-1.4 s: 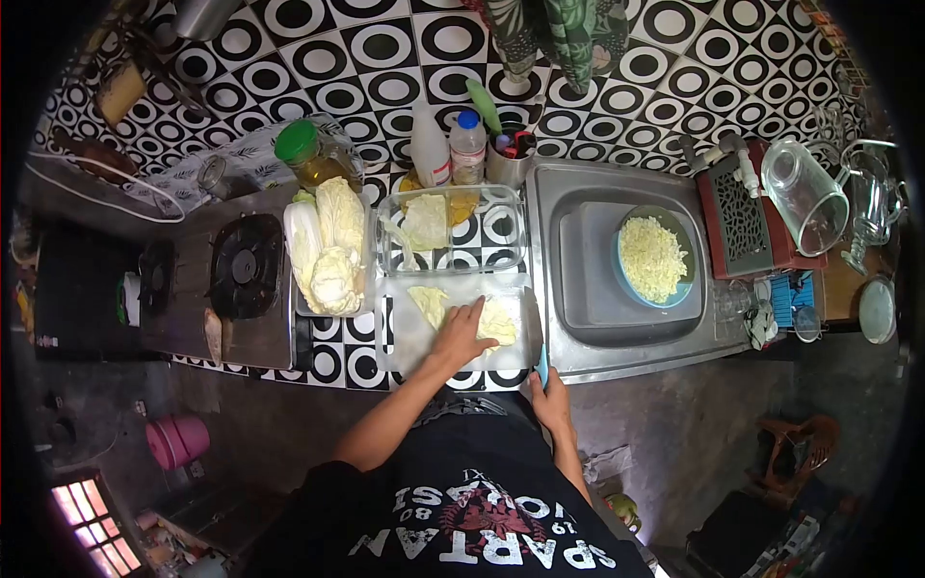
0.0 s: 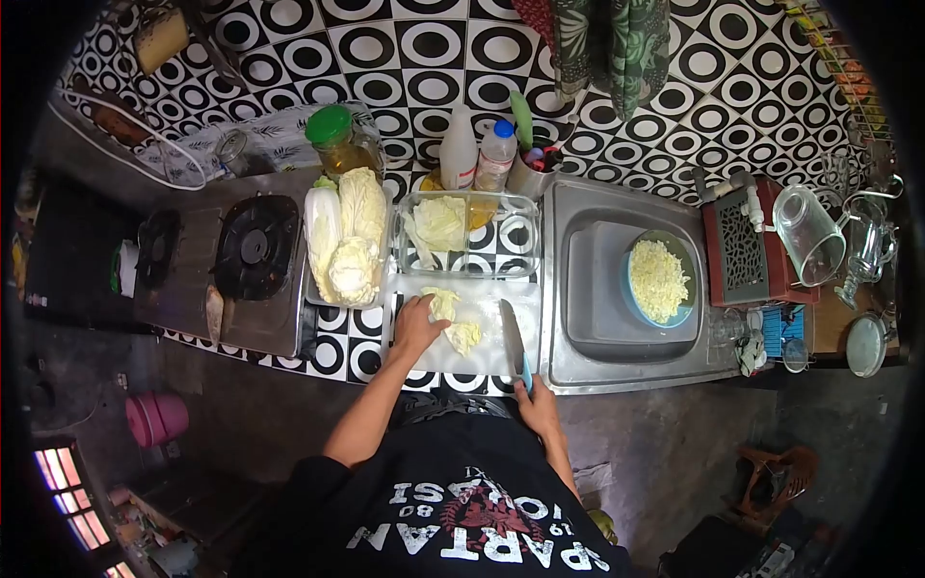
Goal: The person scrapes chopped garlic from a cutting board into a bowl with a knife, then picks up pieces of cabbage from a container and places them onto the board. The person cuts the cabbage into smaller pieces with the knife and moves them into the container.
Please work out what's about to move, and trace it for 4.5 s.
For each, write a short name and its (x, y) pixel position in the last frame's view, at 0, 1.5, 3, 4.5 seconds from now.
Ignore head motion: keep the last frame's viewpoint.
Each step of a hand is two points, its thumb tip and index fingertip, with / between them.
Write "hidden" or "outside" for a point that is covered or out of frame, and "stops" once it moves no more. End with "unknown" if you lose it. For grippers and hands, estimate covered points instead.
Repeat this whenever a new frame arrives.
knife with blue handle: (515, 344) (488, 339) (449, 328) (523, 349)
triangular cabbage piece: (439, 303) (431, 331) (431, 324) (443, 248)
left hand: (448, 323)/(434, 300) (410, 335)/(424, 323) (432, 337)/(430, 325) (443, 256)/(444, 243)
right hand: (519, 382)/(527, 383) (492, 383)/(498, 382) (460, 386)/(471, 374) (514, 391)/(519, 395)

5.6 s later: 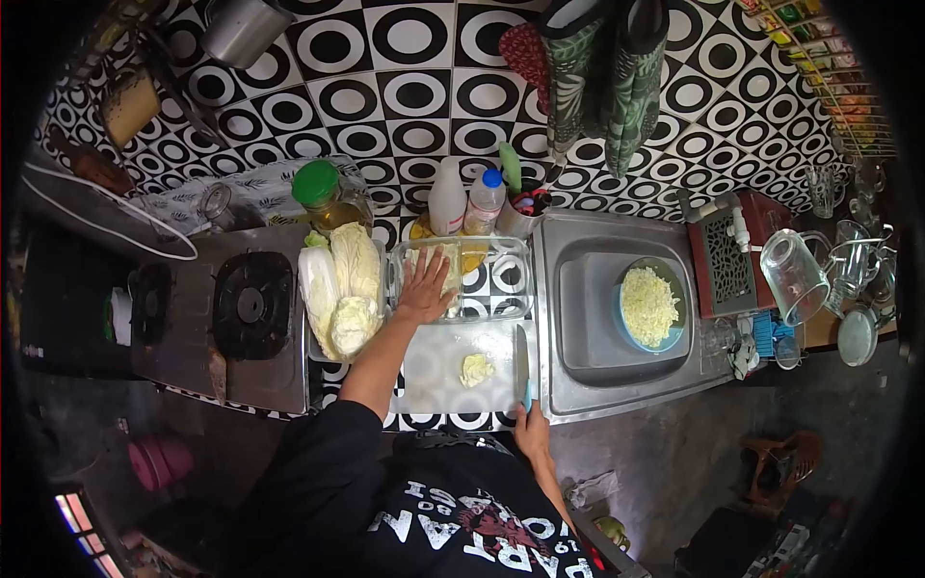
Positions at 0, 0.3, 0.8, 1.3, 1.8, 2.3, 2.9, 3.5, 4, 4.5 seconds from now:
knife with blue handle: (522, 367) (517, 369) (510, 373) (513, 376) (485, 377) (481, 377) (479, 377) (479, 371) (479, 367) (474, 374)
left hand: (454, 292)/(445, 257) (454, 295)/(446, 258) (451, 300)/(445, 279) (482, 368)/(478, 349) (469, 379)/(458, 374) (471, 385)/(466, 367) (476, 389)/(472, 370) stops
right hand: (521, 408)/(526, 407) (519, 407)/(524, 407) (515, 412)/(518, 410) (515, 414)/(517, 415) (496, 415)/(500, 411) (486, 425)/(496, 414) (483, 418)/(496, 416) (486, 413)/(497, 410) (488, 409)/(495, 406) (477, 419)/(490, 414)

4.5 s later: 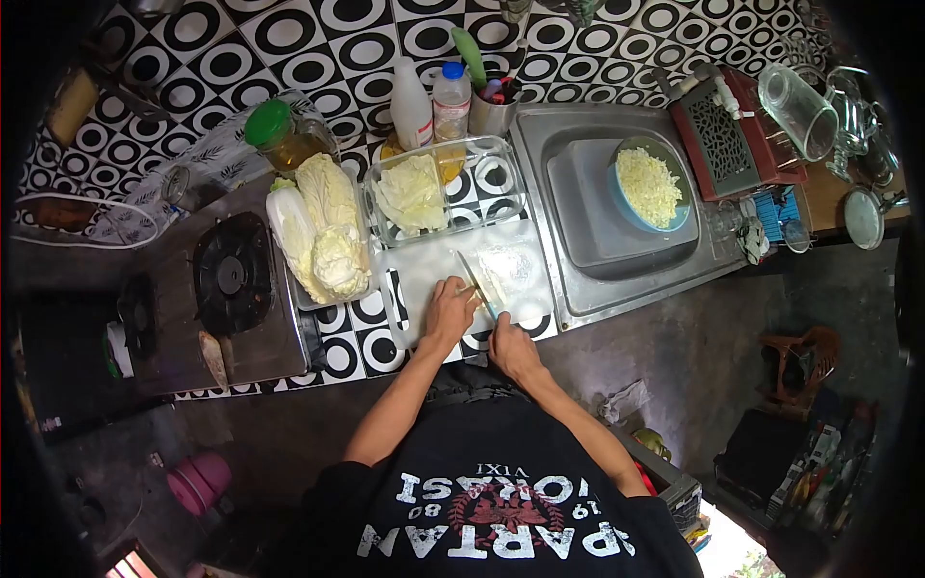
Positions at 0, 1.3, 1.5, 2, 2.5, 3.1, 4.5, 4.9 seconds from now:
knife with blue handle: (478, 286) (476, 285) (474, 282) (480, 282) (467, 285) (477, 278) (498, 280) (554, 273)
small crinkled cabbage piece: (477, 293) (474, 290) (476, 290) (479, 290) (476, 289) (484, 288) (472, 292) (501, 282)
left hand: (477, 303)/(474, 289) (474, 301)/(471, 289) (470, 299)/(469, 289) (467, 300)/(465, 292) (463, 303)/(464, 297) (464, 301)/(461, 295) (478, 300)/(467, 288) (518, 291)/(501, 272)
right hand: (492, 335)/(505, 327) (491, 329)/(501, 323) (492, 327)/(500, 322) (493, 330)/(505, 325) (482, 335)/(493, 330) (487, 326)/(499, 320) (522, 323)/(529, 315) (576, 309)/(581, 304)

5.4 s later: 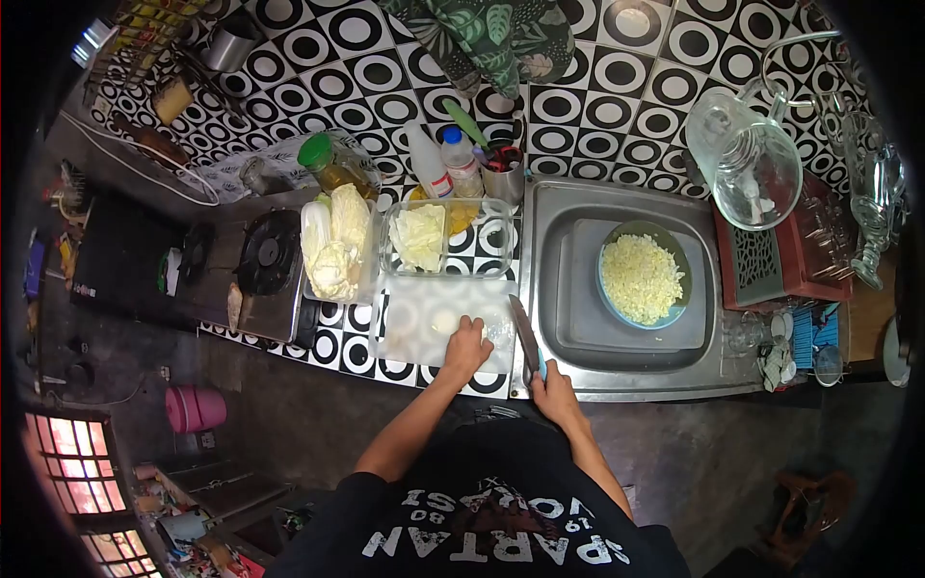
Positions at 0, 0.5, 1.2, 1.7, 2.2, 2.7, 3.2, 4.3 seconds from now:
knife with blue handle: (528, 335) (530, 332) (532, 330) (544, 329) (544, 324) (540, 332) (504, 342) (505, 328)
small crinkled cabbage piece: (480, 331) (475, 329) (474, 312) (472, 254) (476, 263) stops
left hand: (486, 341)/(480, 327) (478, 343)/(476, 329) (473, 320)/(466, 306) (468, 260)/(474, 237) (484, 234)/(480, 218) (439, 222)/(434, 213) (411, 232)/(410, 220) (403, 221)/(396, 218)
right hand: (535, 375)/(544, 371) (535, 369)/(545, 365) (537, 368)/(546, 361) (545, 366)/(554, 362) (546, 362)/(555, 362) (537, 371)/(546, 371) (494, 383)/(506, 386) (500, 368)/(509, 370)

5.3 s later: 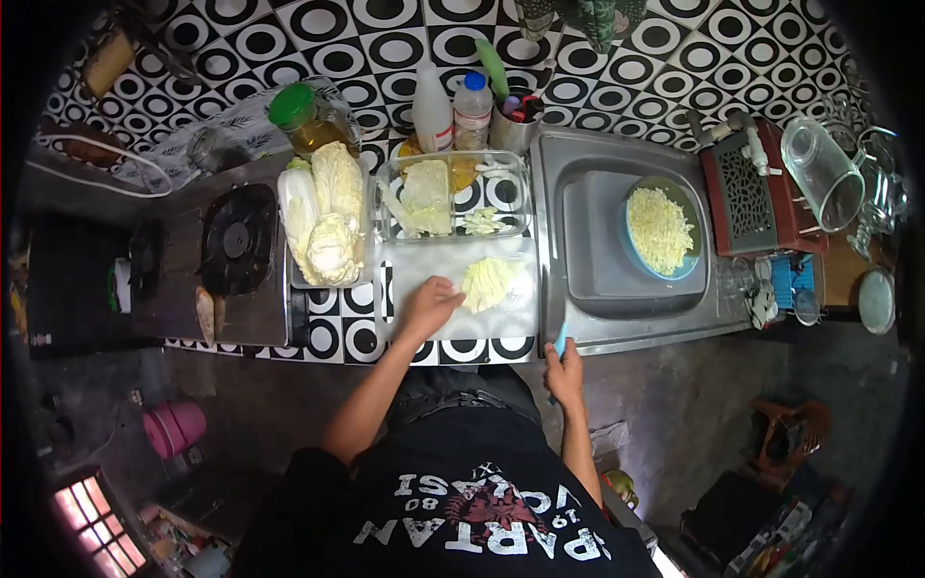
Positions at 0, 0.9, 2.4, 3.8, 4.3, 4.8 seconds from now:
knife with blue handle: (556, 315) (505, 307) (502, 290) (489, 290) stops
left hand: (463, 294)/(451, 285) (467, 322)/(468, 308) (488, 304)/(490, 289) (482, 299)/(484, 287) stops
right hand: (550, 344)/(555, 349) (508, 350)/(519, 348) (510, 345)/(520, 330) (491, 348)/(504, 333) (496, 352)/(510, 338) (498, 342)/(508, 330)

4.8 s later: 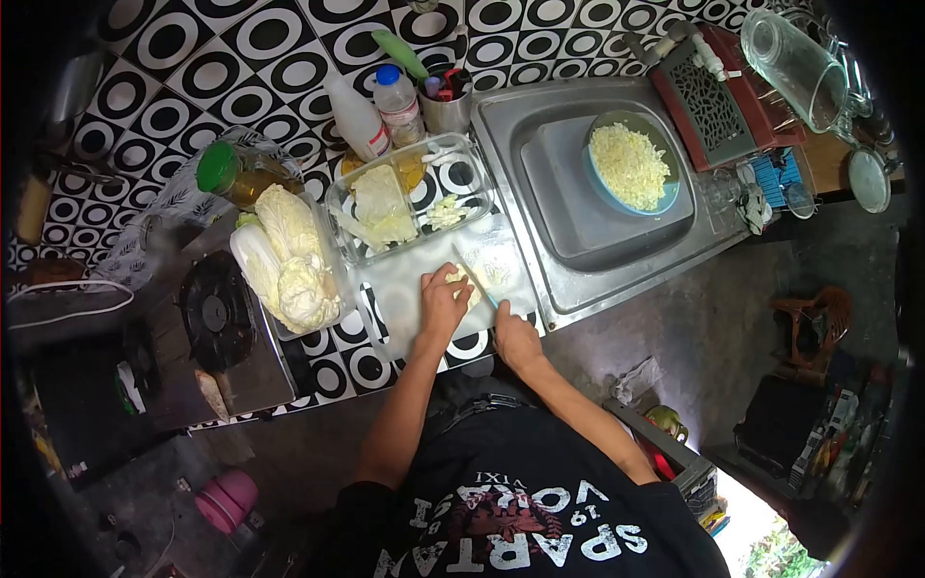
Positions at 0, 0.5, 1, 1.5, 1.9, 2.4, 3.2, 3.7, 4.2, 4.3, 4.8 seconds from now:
knife with blue handle: (476, 277) (472, 284) (469, 280) (474, 283) (499, 315) (492, 307) (502, 320) (508, 305) (472, 295) stops
left hand: (469, 289)/(467, 279) (467, 293)/(465, 279) (469, 296)/(466, 281) (471, 299)/(467, 284) (471, 299)/(465, 283) (468, 312)/(456, 292) unknown
right hand: (500, 329)/(506, 314) (495, 341)/(503, 323) (492, 333)/(497, 318) (492, 340)/(502, 320) (526, 372)/(535, 353) (516, 359)/(524, 346) (533, 375)/(538, 361) (530, 361)/(537, 346) (501, 348)/(507, 331) stops

